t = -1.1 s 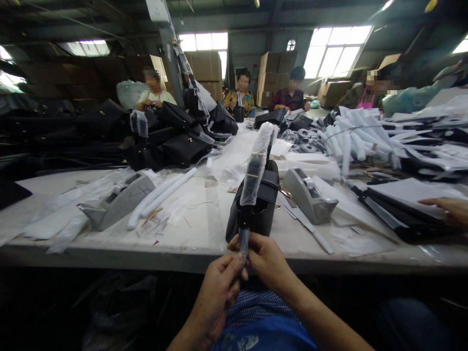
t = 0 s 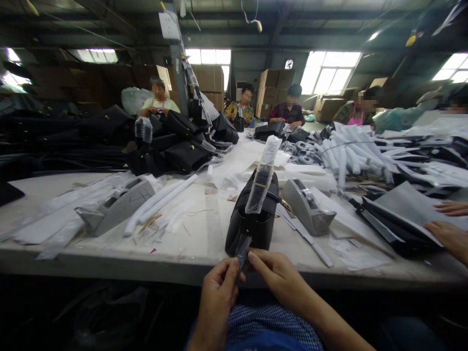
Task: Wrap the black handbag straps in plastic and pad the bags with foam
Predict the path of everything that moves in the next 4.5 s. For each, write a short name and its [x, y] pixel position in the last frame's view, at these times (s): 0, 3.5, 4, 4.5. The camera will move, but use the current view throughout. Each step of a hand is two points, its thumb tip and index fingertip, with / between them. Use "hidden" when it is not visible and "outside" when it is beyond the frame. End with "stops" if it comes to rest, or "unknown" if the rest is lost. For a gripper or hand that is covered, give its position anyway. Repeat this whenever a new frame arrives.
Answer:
black handbag with wrapped handle: hidden [198, 136] [195, 117] [245, 189]
left hand: [239, 258]/[241, 277] [207, 109]/[203, 107] [176, 15]/[178, 22] [262, 72]/[262, 80]

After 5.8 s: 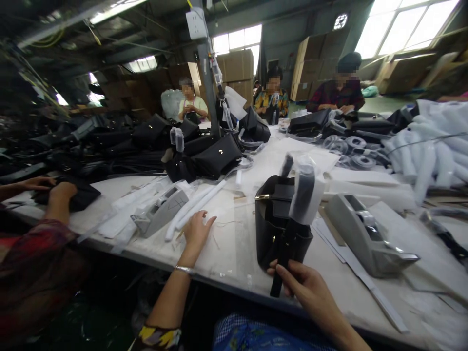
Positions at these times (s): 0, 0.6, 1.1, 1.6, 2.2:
clear plastic strap sleeve: hidden [198, 210] [260, 285] [241, 296] [249, 309]
left hand: [214, 217]/[209, 214] [209, 211]/[207, 208] [264, 276]/[262, 273] [250, 298]/[243, 288] [253, 305]/[248, 297]
right hand: [276, 266]/[269, 267] [278, 273]/[268, 271] [275, 275]/[265, 272] [279, 275]/[282, 297] [273, 266]/[276, 288]

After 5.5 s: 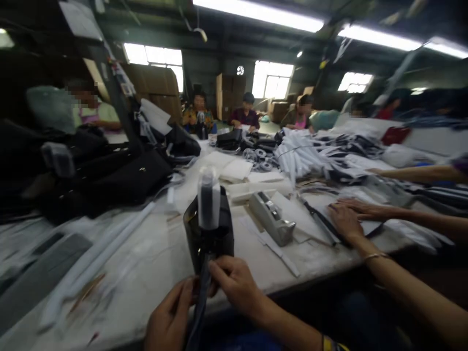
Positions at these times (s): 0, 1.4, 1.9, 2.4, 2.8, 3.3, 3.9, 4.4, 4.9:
black handbag with wrapped handle: [208, 232] hidden hidden hidden [208, 234] [208, 235] [207, 232] [209, 233] [201, 241]
clear plastic strap sleeve: [200, 297] hidden hidden hidden [209, 279] [210, 281] [212, 283] [213, 278] [215, 279]
piece of clear tape: hidden hidden [288, 226] [274, 250] [207, 275] hidden hidden hidden hidden
right hand: [213, 261]/[211, 285] [286, 212]/[283, 218] [291, 222]/[290, 229] [276, 245]/[277, 254] [205, 276]/[210, 289] [215, 280]/[213, 289] [203, 284]/[199, 287] [202, 287]/[196, 291] [216, 182]/[207, 193]

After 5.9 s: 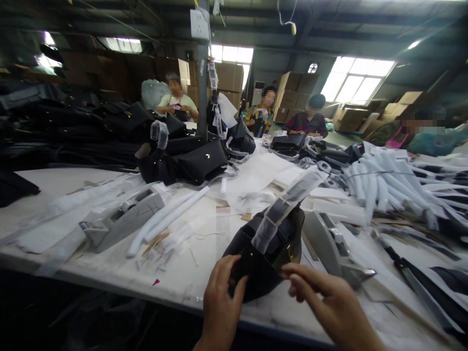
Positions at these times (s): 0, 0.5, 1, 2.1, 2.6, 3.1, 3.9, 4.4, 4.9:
black handbag with wrapped handle: [265, 252] [271, 251] [272, 250] [278, 245] [279, 255] [276, 251] [276, 253] [280, 248] [274, 248]
clear plastic strap sleeve: hidden hidden [225, 242] [225, 305] [219, 317] outside outside [244, 306] [245, 284]
left hand: [241, 275]/[239, 258] [255, 296]/[258, 287] [222, 255]/[226, 246] [227, 287]/[226, 288] [223, 316]/[216, 308] outside/[198, 341] [221, 331]/[221, 324] [254, 276]/[252, 273] [244, 284]/[242, 280]

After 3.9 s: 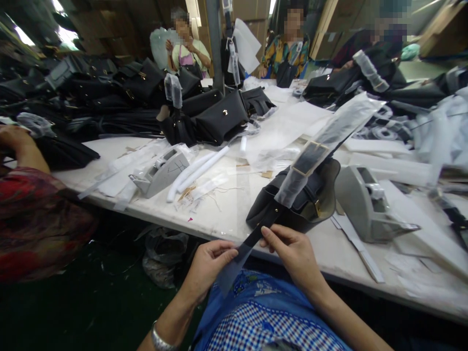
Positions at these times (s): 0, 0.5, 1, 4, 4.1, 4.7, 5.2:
clear plastic strap sleeve: [231, 271] [259, 238] [260, 224] hidden [267, 228] [262, 232] [261, 234]
piece of clear tape: hidden hidden hidden [407, 230] [423, 234] [318, 240] [269, 228]
left hand: [239, 251]/[240, 248] [269, 217]/[267, 216] [259, 223]/[258, 222] unknown
right hand: [262, 229]/[263, 244] [272, 225]/[268, 241] [268, 217]/[265, 236] [414, 233]/[401, 237] [411, 233]/[401, 238] [325, 243]/[318, 240] [270, 228]/[281, 222]

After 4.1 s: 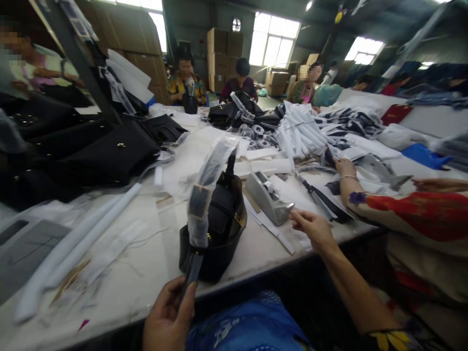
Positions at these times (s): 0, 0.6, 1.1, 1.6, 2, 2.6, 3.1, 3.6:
black handbag with wrapped handle: [214, 229] [207, 237] [203, 231] stops
clear plastic strap sleeve: [190, 277] [186, 286] [181, 294] [187, 284] [188, 286] [185, 282] [187, 278] [189, 273]
piece of clear tape: [290, 210] [236, 259] [186, 281] hidden hidden hidden hidden hidden
left hand: [193, 291]/[183, 288] [188, 293]/[185, 286] [187, 298]/[185, 290] [184, 301]/[191, 298] [188, 299]/[194, 309] [186, 297]/[191, 301] [189, 300]/[192, 301] [191, 299]/[192, 295]
right hand: [285, 213]/[285, 216] [240, 261]/[238, 257] [188, 281]/[197, 264] [193, 287]/[201, 284] [196, 282]/[198, 282] [194, 286]/[193, 280] [179, 298]/[186, 277] [179, 285]/[187, 277]

